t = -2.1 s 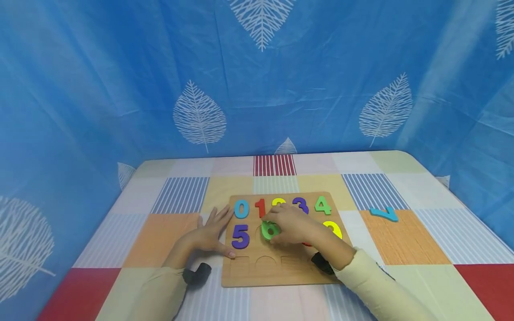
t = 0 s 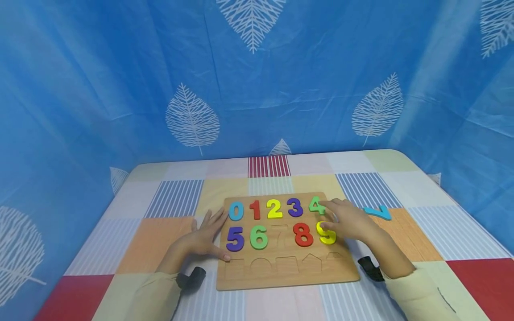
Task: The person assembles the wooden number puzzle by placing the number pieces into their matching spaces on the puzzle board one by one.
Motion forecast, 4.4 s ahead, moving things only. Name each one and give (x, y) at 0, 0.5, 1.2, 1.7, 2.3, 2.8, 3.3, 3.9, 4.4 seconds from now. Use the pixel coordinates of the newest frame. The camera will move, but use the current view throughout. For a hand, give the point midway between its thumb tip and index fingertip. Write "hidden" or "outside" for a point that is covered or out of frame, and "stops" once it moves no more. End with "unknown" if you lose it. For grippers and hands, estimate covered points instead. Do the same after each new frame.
blue number 7 piece: (380, 213) (372, 211) (352, 213) (346, 214) (345, 211) (330, 208) (294, 221) (279, 236) hidden
right hand: (322, 215) (373, 210) (350, 216) (344, 220) (345, 217) (330, 212) (294, 225) (280, 239) unknown

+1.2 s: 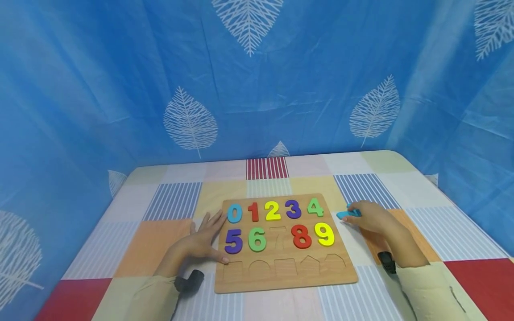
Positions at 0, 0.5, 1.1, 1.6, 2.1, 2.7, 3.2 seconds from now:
blue number 7 piece: (349, 214) (343, 215) (343, 212) (328, 210) (291, 223) (277, 238) hidden
right hand: (348, 217) (342, 222) (343, 218) (328, 214) (292, 226) (278, 241) unknown

